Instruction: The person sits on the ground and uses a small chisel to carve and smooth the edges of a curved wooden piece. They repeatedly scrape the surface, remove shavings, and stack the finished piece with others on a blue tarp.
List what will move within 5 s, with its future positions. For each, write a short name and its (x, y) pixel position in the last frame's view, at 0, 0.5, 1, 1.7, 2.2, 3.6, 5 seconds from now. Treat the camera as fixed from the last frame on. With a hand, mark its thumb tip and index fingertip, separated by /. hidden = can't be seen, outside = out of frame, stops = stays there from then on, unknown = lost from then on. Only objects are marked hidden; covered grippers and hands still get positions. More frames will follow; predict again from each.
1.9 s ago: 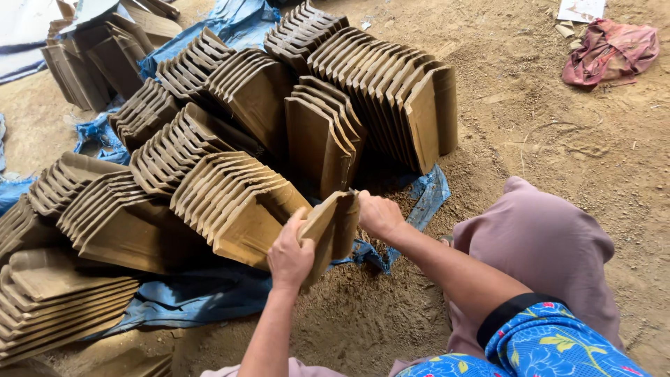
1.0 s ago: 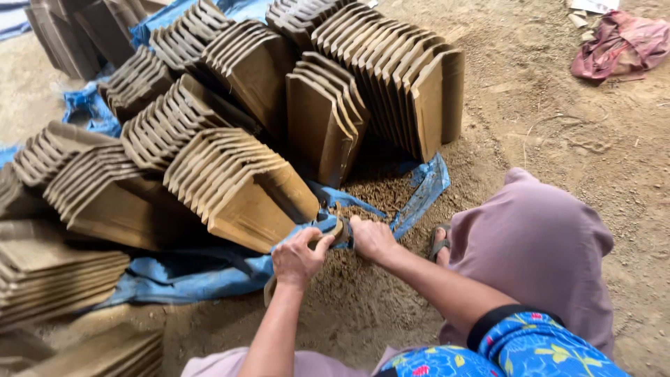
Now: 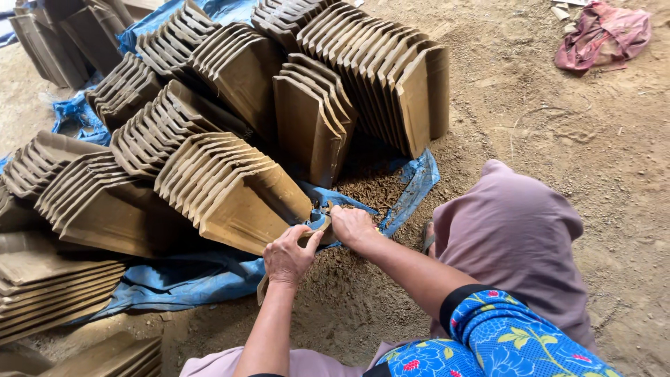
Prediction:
curved brown tile: (311, 237) (317, 237) (309, 242) (292, 258) (290, 261) (279, 259) (294, 266)
small chisel knife: (331, 208) (341, 209) (324, 229) (314, 246) (314, 246) (292, 250) (352, 246)
left hand: (321, 233)/(309, 235) (321, 239)/(312, 237) (319, 238)/(309, 235) (250, 279)/(258, 266) (269, 276)/(246, 272) (269, 271)/(245, 276) (274, 279)/(251, 272)
right hand: (339, 217)/(340, 221) (344, 213)/(344, 234) (327, 228)/(335, 251) (325, 254)/(320, 254) (327, 252)/(323, 254) (290, 239)/(290, 264) (343, 245)/(345, 252)

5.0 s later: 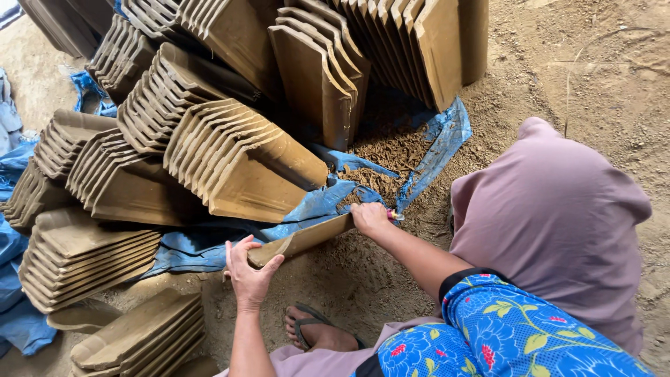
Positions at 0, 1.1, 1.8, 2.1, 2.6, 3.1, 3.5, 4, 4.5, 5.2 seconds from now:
curved brown tile: (301, 240) (306, 223) (320, 205) (314, 211) (320, 208) (312, 215) (312, 213) (306, 218) (302, 216) (298, 218)
small chisel knife: (366, 213) (375, 197) (301, 213) (329, 183) (366, 155) (303, 199) (331, 182) (358, 169) (363, 171) (349, 174)
left hand: (281, 255)/(258, 248) (278, 255)/(268, 242) (300, 244)/(298, 239) (297, 248)/(301, 232) (298, 248)/(303, 233) (297, 246)/(299, 242) (288, 252)/(290, 239) (274, 237)/(273, 233) (265, 241)/(264, 236) (258, 241)/(253, 234)
right hand: (356, 212)/(359, 218) (372, 201)/(378, 205) (309, 210)/(316, 212) (338, 183)/(341, 188) (370, 160)/(368, 160) (313, 222)/(311, 206) (341, 179)/(345, 185) (342, 175)/(355, 176) (372, 177)/(369, 180) (358, 183)/(359, 186)

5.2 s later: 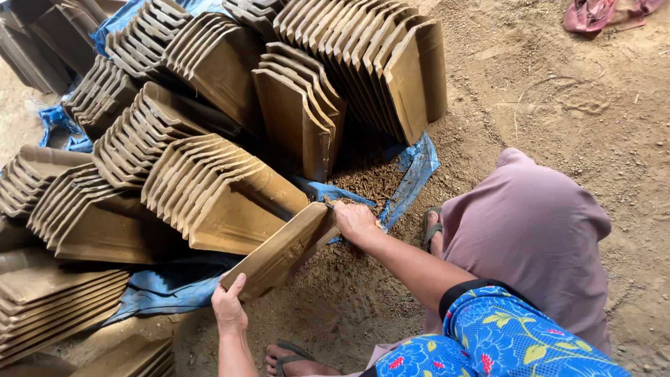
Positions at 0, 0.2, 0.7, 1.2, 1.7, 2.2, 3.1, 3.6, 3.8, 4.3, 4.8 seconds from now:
curved brown tile: (283, 250) (285, 254) (282, 268) (283, 269) (286, 269) (290, 273) (280, 241) (269, 231) (278, 241) stops
small chisel knife: (332, 205) (358, 218) (336, 226) (337, 221) (343, 234) (343, 218) (342, 181) (273, 203) (264, 231) (284, 208) (288, 209)
left hand: (242, 275)/(237, 269) (224, 271)/(231, 277) (231, 293)/(231, 293) (232, 296)/(236, 293) (232, 297)/(229, 302) (239, 308)/(237, 309) (232, 267)/(228, 264) (274, 278)/(266, 282) (273, 250)/(257, 227) (241, 242)/(253, 231) (284, 238)/(281, 236)
right hand: (341, 214)/(342, 216) (368, 219)/(373, 229) (345, 236)/(339, 243) (342, 221)/(342, 237) (350, 247)/(347, 243) (344, 237)/(343, 245) (329, 189)/(330, 195) (254, 225)/(271, 213) (268, 235)/(273, 236) (283, 214)/(294, 218) (284, 209)/(303, 222)

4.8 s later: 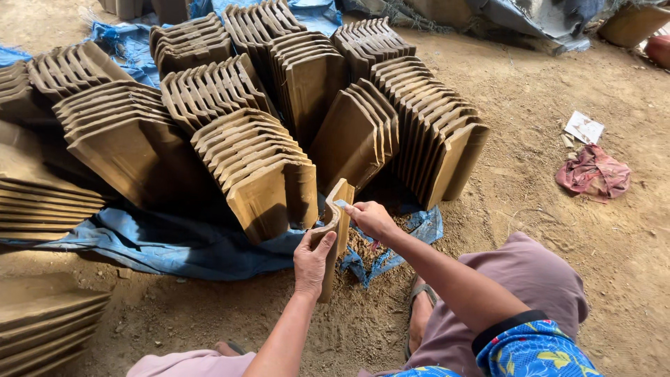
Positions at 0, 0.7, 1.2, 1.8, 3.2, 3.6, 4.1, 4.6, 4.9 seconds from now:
curved brown tile: (333, 230) (353, 232) (351, 225) (350, 226) (345, 278) (333, 285) (325, 291) (296, 212) (297, 204)
small chisel knife: (347, 207) (370, 235) (356, 241) (372, 191) (371, 256) (369, 277) (350, 310) (317, 297) (312, 284)
left hand: (337, 229)/(332, 228) (363, 244)/(353, 240) (343, 239)/(353, 244) (336, 242)/(347, 248) (300, 242)/(280, 236) (311, 254)/(262, 266) (326, 278)/(313, 240) (304, 198)/(320, 191) (298, 172)/(311, 168)
right hand: (345, 206)/(353, 225) (370, 235)/(377, 258) (359, 240)/(360, 259) (384, 193)/(383, 203) (366, 262)/(374, 269) (364, 285)/(371, 290) (342, 308)/(337, 320) (309, 288)/(307, 293) (299, 280)/(304, 297)

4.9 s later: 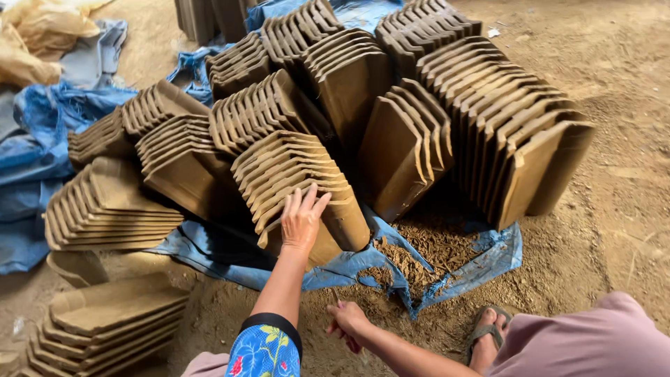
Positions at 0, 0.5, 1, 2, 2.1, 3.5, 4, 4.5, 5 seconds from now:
small chisel knife: (341, 312) (345, 308) (314, 320) (129, 317) (133, 324) (390, 323) (427, 265) (402, 246) (388, 268)
curved brown tile: (117, 301) (117, 301) (98, 311) (104, 304) (112, 306) (395, 290) (386, 279) (383, 272) (378, 267)
left hand: (315, 199)/(329, 195) (307, 189)/(297, 189) (85, 305)/(83, 302) (102, 307)/(53, 304) (98, 311)/(71, 311) (391, 272)/(395, 259) (379, 268)/(368, 237) (369, 269)/(369, 248) (366, 267)/(356, 242)
right hand: (328, 307)/(331, 326) (333, 318)/(332, 313) (312, 328)/(309, 332) (127, 319)/(129, 318) (133, 325)/(135, 323) (376, 316)/(395, 337) (414, 268)/(414, 270) (403, 251)/(400, 249) (396, 277)/(398, 282)

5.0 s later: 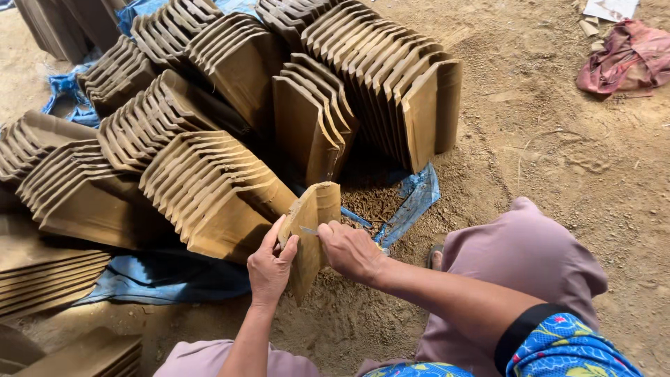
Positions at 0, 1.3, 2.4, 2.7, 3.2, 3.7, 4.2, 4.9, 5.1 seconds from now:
small chisel knife: (316, 232) (342, 183) (318, 196) (301, 227) (291, 244) (286, 236) (279, 219) (307, 189) (319, 188)
left hand: (295, 237)/(281, 218) (299, 246)/(293, 223) (294, 242)/(283, 221) (291, 246)/(285, 227) (282, 247)/(275, 229) (269, 238)/(263, 223) (272, 234)/(269, 218) (276, 244)/(270, 225) (264, 250)/(265, 230)
right hand: (326, 239)/(329, 242) (349, 186)/(352, 192) (318, 197)/(325, 215) (300, 226)/(322, 244) (290, 246)/(312, 258) (287, 240)/(298, 249) (287, 225)/(294, 226) (323, 193)/(319, 195) (341, 201)/(330, 202)

